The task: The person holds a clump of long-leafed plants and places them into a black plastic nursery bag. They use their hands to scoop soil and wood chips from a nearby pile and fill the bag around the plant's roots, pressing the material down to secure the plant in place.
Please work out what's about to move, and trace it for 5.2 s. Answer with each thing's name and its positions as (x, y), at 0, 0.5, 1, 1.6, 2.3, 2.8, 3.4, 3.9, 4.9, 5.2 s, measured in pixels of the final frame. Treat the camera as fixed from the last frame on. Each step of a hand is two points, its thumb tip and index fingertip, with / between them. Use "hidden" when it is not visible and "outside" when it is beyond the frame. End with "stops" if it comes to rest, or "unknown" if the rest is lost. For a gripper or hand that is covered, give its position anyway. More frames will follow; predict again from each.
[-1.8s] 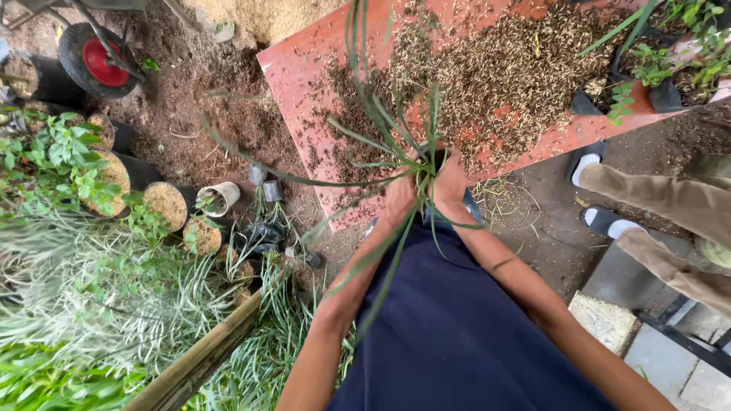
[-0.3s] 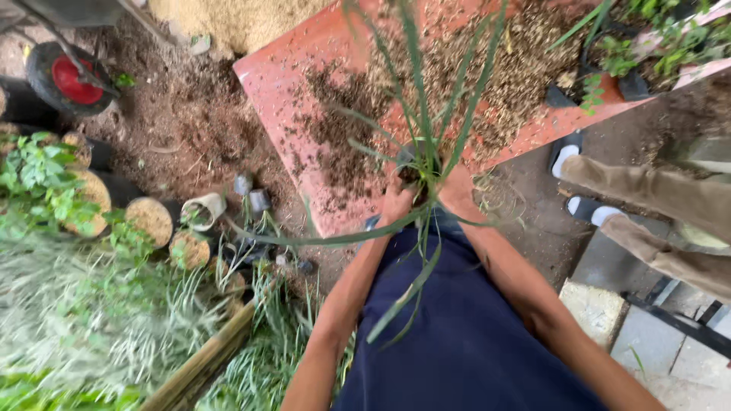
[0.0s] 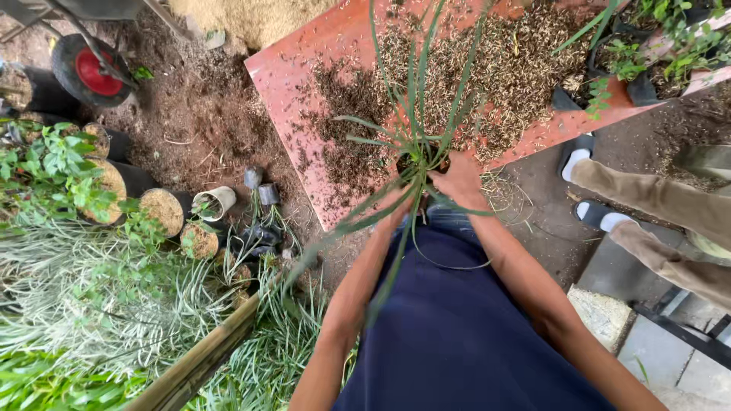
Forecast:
long-leafed green plant clump: (421, 163) (434, 169) (425, 161) (423, 161) (422, 164) (422, 164) (420, 165) (426, 158) (402, 173) (402, 174)
black plastic nursery bag: (421, 163) (420, 166) (421, 166) (417, 168) (418, 166) (418, 166) (416, 168) (438, 173) (423, 163) (420, 161)
left hand: (414, 194)/(415, 202) (433, 177)/(436, 183) (416, 172)/(405, 160) (418, 166)/(403, 167) (397, 211)/(390, 204) (429, 350)/(458, 381) (444, 193)/(402, 175) (445, 158)/(417, 137) (413, 165)/(420, 166) (423, 159)/(421, 159)
right hand: (429, 179)/(444, 174) (442, 169)/(446, 160) (419, 157)/(425, 143) (422, 159)/(433, 150) (462, 140)/(464, 122) (465, 109)/(454, 92) (459, 142)/(463, 129) (456, 178)/(453, 163) (470, 144)/(460, 130) (429, 172)/(424, 163)

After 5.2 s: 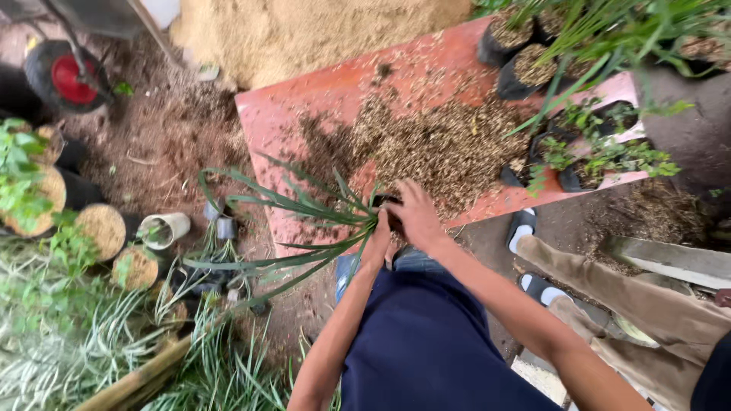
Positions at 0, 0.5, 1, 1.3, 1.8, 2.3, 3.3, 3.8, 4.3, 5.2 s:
long-leafed green plant clump: (368, 217) (377, 207) (384, 211) (387, 212) (386, 206) (387, 211) (386, 209) (375, 205) (377, 202) (384, 204)
left hand: (389, 205)/(387, 205) (394, 222)/(393, 220) (370, 211)/(359, 192) (387, 199)/(387, 190) (392, 191)/(395, 186) (401, 195)/(403, 192) (386, 200)/(387, 193) (390, 194)/(391, 182) (374, 186)/(396, 174) (390, 194)/(393, 188)
right hand: (393, 219)/(389, 210) (395, 216)/(390, 205) (396, 207)/(405, 174) (395, 208)/(399, 202) (395, 206)/(396, 209) (398, 207)/(396, 215) (378, 199)/(391, 211) (390, 199)/(388, 194) stops

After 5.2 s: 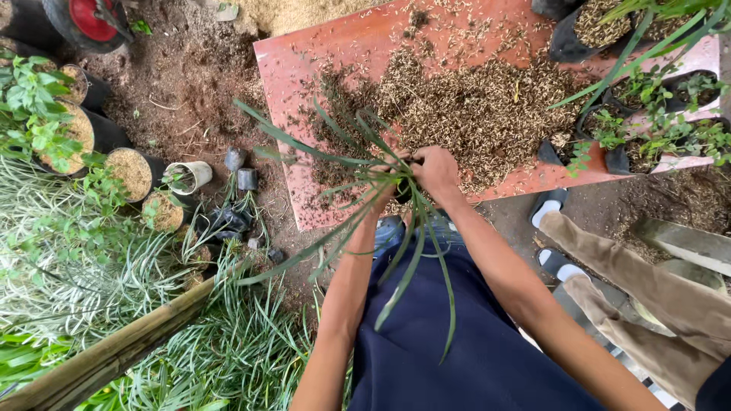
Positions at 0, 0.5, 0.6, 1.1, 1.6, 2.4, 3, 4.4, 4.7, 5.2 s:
left hand: (409, 165)/(413, 159) (390, 195)/(379, 183) (394, 198)/(388, 178) (422, 190)/(420, 161) (425, 178)/(424, 163) (403, 206)/(392, 195) (403, 199)/(403, 206) (385, 184)/(387, 187) (391, 203)/(391, 210) (402, 202)/(403, 207)
right hand: (407, 172)/(408, 166) (413, 189)/(414, 171) (419, 179)/(417, 159) (440, 187)/(428, 139) (444, 178)/(452, 170) (412, 220)/(405, 199) (419, 209)/(423, 213) (399, 212)/(395, 188) (416, 208)/(414, 201) (416, 210)/(415, 205)

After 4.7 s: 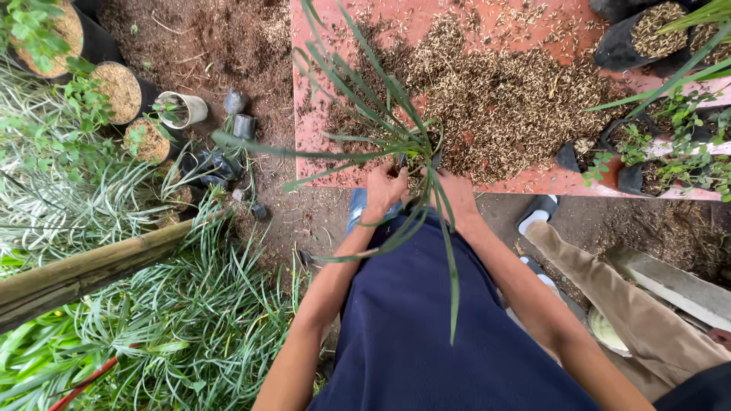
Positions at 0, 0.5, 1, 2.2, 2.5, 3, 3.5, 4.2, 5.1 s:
long-leafed green plant clump: (416, 145) (418, 143) (417, 140) (420, 139) (433, 144) (427, 141) (431, 145) (434, 150) (435, 151)
left hand: (407, 171)/(404, 180) (417, 174)/(416, 179) (412, 170)/(406, 176) (418, 146)/(424, 149) (435, 148)/(442, 143) (419, 147)/(417, 136) (435, 145)/(435, 146) (424, 147)/(425, 146) (435, 134)/(441, 129)
right hand: (430, 182)/(428, 176) (430, 184)/(429, 180) (438, 177)/(437, 165) (425, 177)/(447, 155) (445, 160)/(438, 153) (419, 149)/(430, 131) (425, 151)/(428, 160) (428, 149)/(435, 157) (428, 136)/(431, 135)

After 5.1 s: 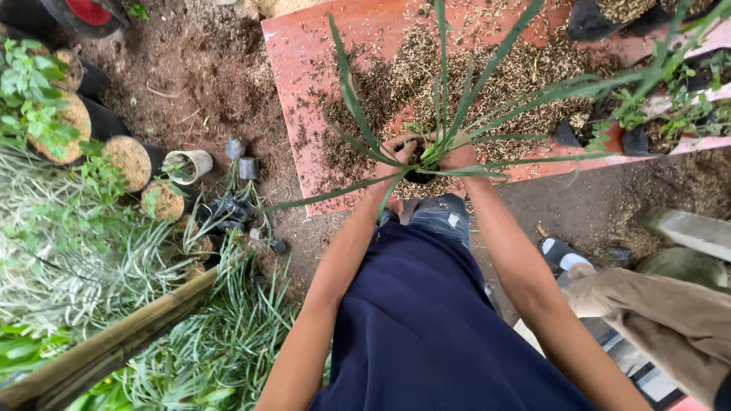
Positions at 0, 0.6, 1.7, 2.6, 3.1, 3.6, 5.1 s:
left hand: (428, 142)/(433, 135) (415, 148)/(426, 137) (419, 150)/(422, 136) (407, 152)/(415, 141) (405, 161)/(403, 144) (417, 175)/(407, 166) (422, 185)/(409, 188)
right hand: (421, 145)/(425, 143) (419, 144)/(414, 141) (419, 146)/(422, 144) (401, 152)/(419, 156) (420, 148)/(427, 142) (434, 196)/(427, 202) (428, 163)/(435, 137)

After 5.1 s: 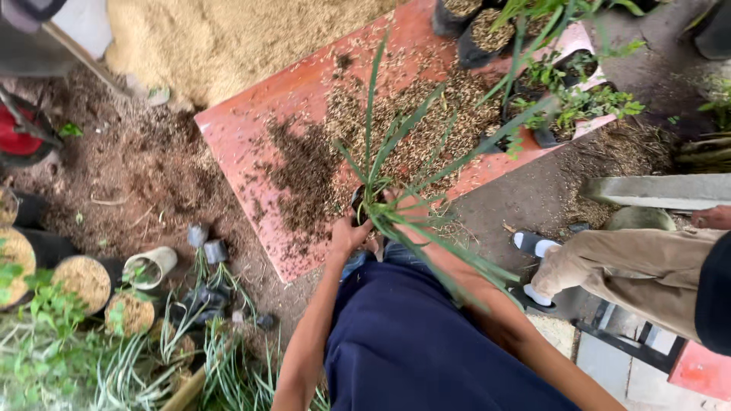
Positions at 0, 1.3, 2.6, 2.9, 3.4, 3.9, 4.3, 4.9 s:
left hand: (378, 227)/(368, 233) (379, 221)/(382, 232) (364, 204)/(360, 196) (362, 199)/(368, 193) (355, 205)/(359, 197) (360, 210)/(356, 201) (371, 231)/(363, 232) (376, 234)/(378, 244)
right hand: (379, 206)/(377, 182) (377, 218)/(376, 187) (373, 196)/(377, 198) (365, 198)/(365, 193) (360, 200)/(363, 189) (372, 204)/(380, 211) (382, 213)/(377, 189) (370, 227)/(377, 188)

